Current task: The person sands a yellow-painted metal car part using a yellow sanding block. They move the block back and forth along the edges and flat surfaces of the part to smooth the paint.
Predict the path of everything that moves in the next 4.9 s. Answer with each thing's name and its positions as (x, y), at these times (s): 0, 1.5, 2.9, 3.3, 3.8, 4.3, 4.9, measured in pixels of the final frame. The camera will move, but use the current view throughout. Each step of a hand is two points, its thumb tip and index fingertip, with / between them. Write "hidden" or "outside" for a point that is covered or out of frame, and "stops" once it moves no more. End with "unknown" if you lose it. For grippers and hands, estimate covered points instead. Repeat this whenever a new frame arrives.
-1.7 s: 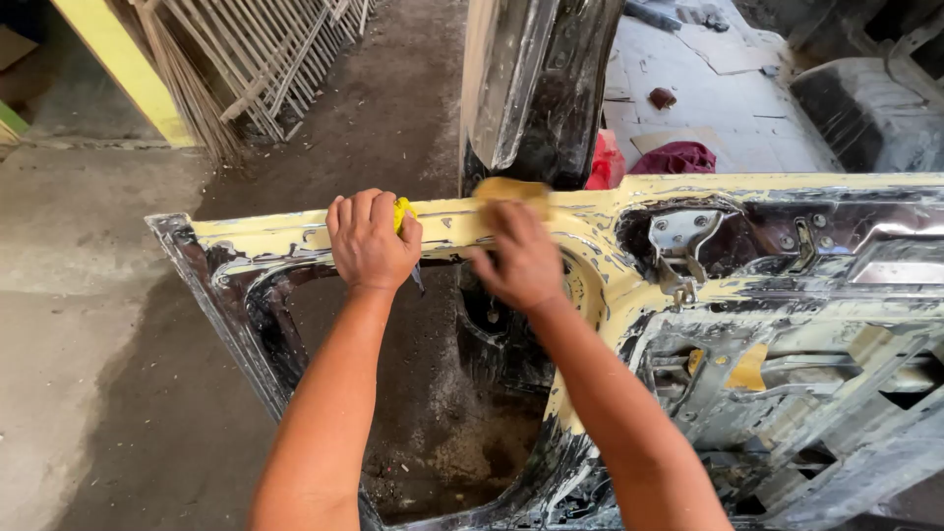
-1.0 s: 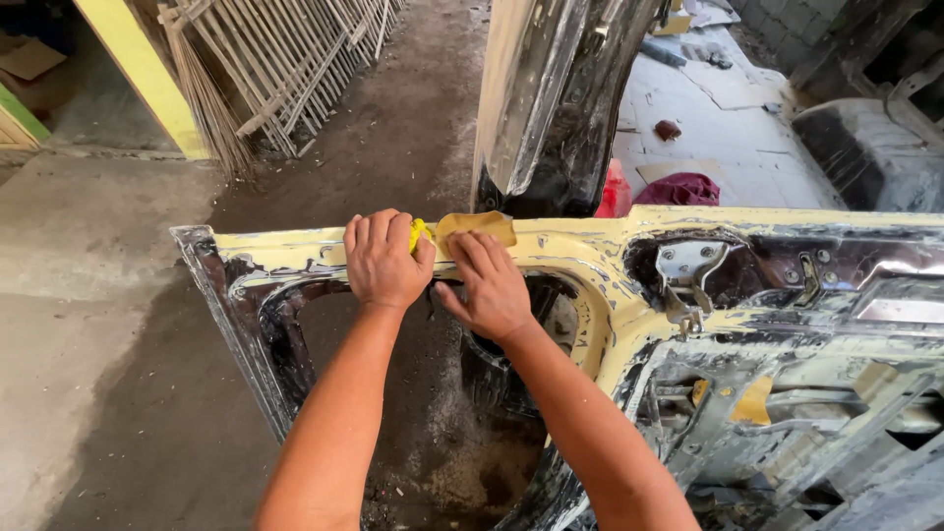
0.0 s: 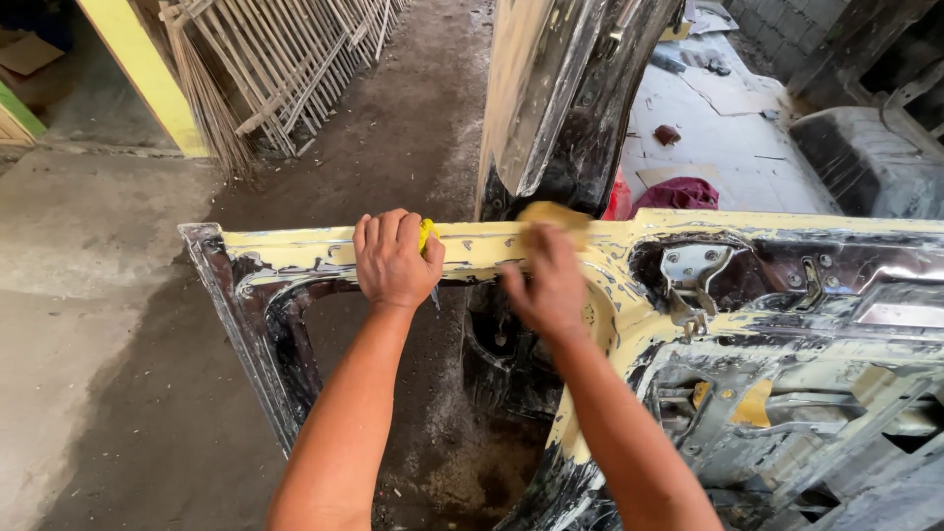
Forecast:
tan-yellow sanding pad: (555, 223) (588, 226) (631, 241) (621, 242) (529, 216) (470, 217) (471, 218)
bright yellow rag with grey tail: (426, 233) (427, 235) hidden (358, 236) (366, 230) stops
left hand: (431, 236)/(418, 220) (431, 237)/(417, 220) (570, 241)/(570, 226) (369, 228)/(351, 224) stops
right hand: (505, 267)/(528, 231) (548, 267)/(568, 231) (586, 279)/(612, 240) (569, 282)/(597, 241) (488, 271)/(507, 221) (434, 274)/(454, 226) (431, 277)/(452, 230)

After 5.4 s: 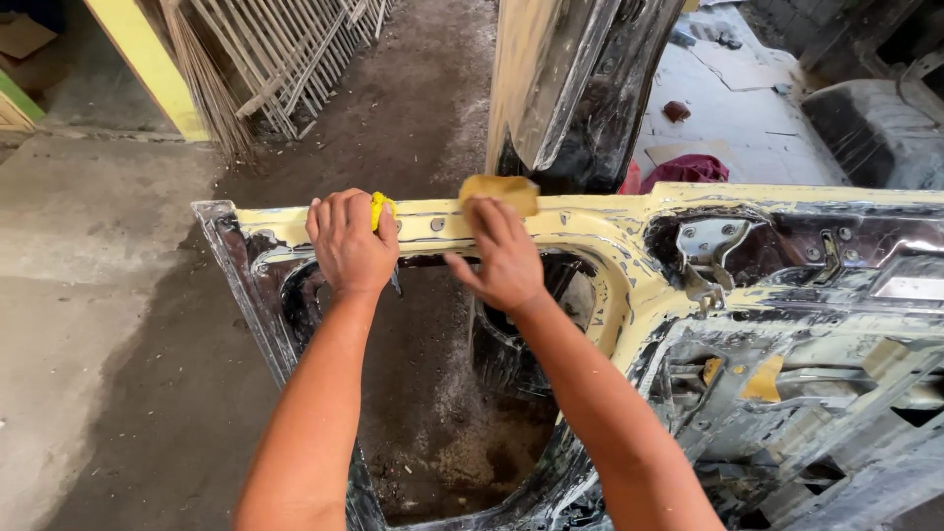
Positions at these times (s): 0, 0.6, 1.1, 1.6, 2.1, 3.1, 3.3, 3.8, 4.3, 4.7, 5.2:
tan-yellow sanding pad: (499, 196) (495, 196) (557, 199) (602, 202) (594, 205) (633, 211) (529, 202) (600, 202) (624, 202) (513, 196) (515, 198)
right hand: (451, 253)/(474, 201) (443, 257)/(468, 203) (505, 254)/(531, 206) (550, 250)/(572, 207) (556, 258)/(572, 213) (576, 259)/(604, 214) (476, 257)/(502, 208) (542, 246)/(570, 203) (565, 243)/(587, 203) (471, 248)/(490, 204) (463, 248)/(487, 207)

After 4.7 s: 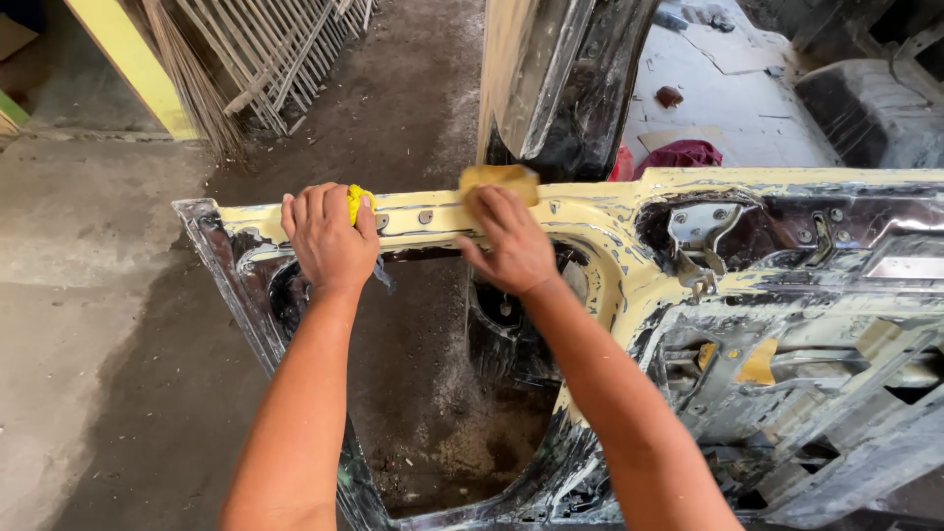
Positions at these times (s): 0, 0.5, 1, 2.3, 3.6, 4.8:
tan-yellow sanding pad: (499, 186) (501, 188) (556, 197) (490, 191) (595, 202) (349, 207)
bright yellow rag with grey tail: (358, 202) (358, 203) (359, 204) (359, 204) (310, 197) (297, 203)
left hand: (366, 200)/(348, 193) (364, 201)/(347, 195) (365, 203)/(347, 195) (364, 202)/(347, 195) (317, 196)/(299, 187) (303, 204)/(285, 196)
right hand: (457, 239)/(475, 195) (450, 239)/(473, 197) (510, 240)/(527, 202) (455, 247)/(465, 203) (549, 246)/(568, 206) (334, 268)/(322, 225)

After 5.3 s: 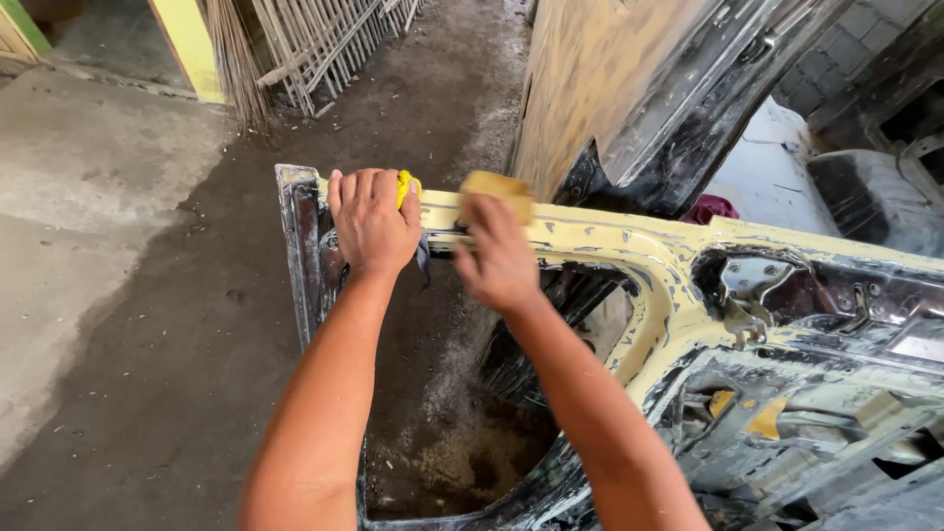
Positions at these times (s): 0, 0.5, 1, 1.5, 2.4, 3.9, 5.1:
tan-yellow sanding pad: (496, 196) (552, 210) (607, 226) (546, 212) (526, 209) (620, 230) (518, 213)
bright yellow rag with grey tail: (406, 187) (407, 189) (407, 191) (404, 192) (406, 192) (352, 192) (354, 199)
left hand: (411, 187)/(396, 179) (411, 190)/(396, 181) (412, 190)/(397, 182) (412, 191)/(396, 181) (412, 190)/(398, 181) (359, 191)/(337, 168) (364, 193)/(348, 178)
right hand: (456, 248)/(469, 205) (511, 258)/(527, 219) (560, 265)/(574, 224) (520, 261)/(519, 231) (489, 256)/(497, 216) (570, 272)/(593, 226) (484, 265)/(497, 217)

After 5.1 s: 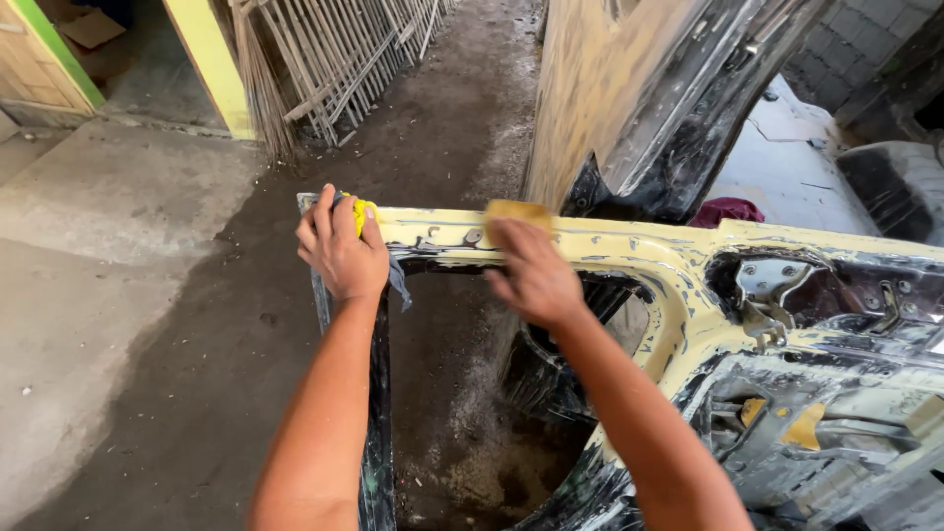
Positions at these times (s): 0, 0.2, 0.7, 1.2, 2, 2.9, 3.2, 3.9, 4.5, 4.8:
tan-yellow sanding pad: (518, 221) (522, 212) (542, 220) (518, 218) (695, 247) (691, 248) (611, 227) (571, 215) (556, 219) (688, 230)
bright yellow rag with grey tail: (361, 215) (362, 210) (364, 211) (362, 212) (405, 206) (466, 206) stops
left hand: (370, 209)/(355, 196) (369, 209)/(353, 197) (369, 209)/(353, 196) (370, 210)/(355, 197) (413, 210)/(393, 187) (473, 206)/(458, 197) stops
right hand: (487, 272)/(498, 226) (488, 264)/(504, 229) (515, 271)/(514, 220) (496, 269)/(499, 227) (654, 293)/(678, 242) (641, 283)/(672, 244) (555, 271)/(582, 221) (517, 261)/(546, 217) (510, 265)/(539, 227) (643, 266)/(669, 228)

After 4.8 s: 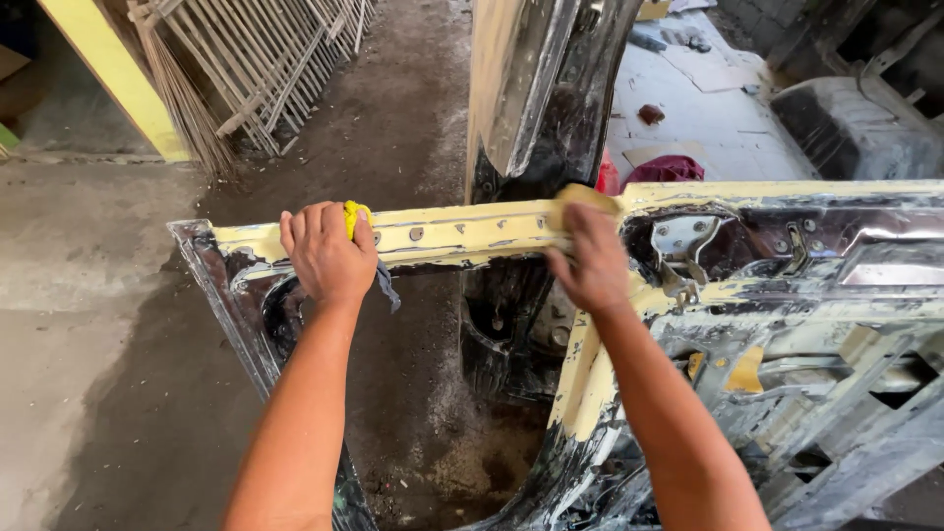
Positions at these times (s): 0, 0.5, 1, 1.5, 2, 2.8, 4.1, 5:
tan-yellow sanding pad: (586, 208) (504, 205) (426, 214) (450, 209) (595, 224) (599, 225) (583, 202) (578, 214)
bright yellow rag with grey tail: (356, 220) (353, 219) (357, 217) (355, 219) (496, 208) (398, 204) (418, 209) (414, 207)
left hand: (361, 216)/(344, 212) (361, 215)/(345, 212) (363, 216)/(347, 211) (362, 217)/(345, 211) (502, 219)/(479, 185) (408, 204)/(388, 202) (430, 211)/(412, 203) (422, 206)/(405, 201)
right hand: (549, 250)/(569, 208) (477, 254)/(489, 216) (400, 270)/(411, 221) (409, 266)/(430, 215) (562, 264)/(582, 224) (555, 259)/(584, 220) (529, 246)/(570, 198) (542, 266)/(567, 226)

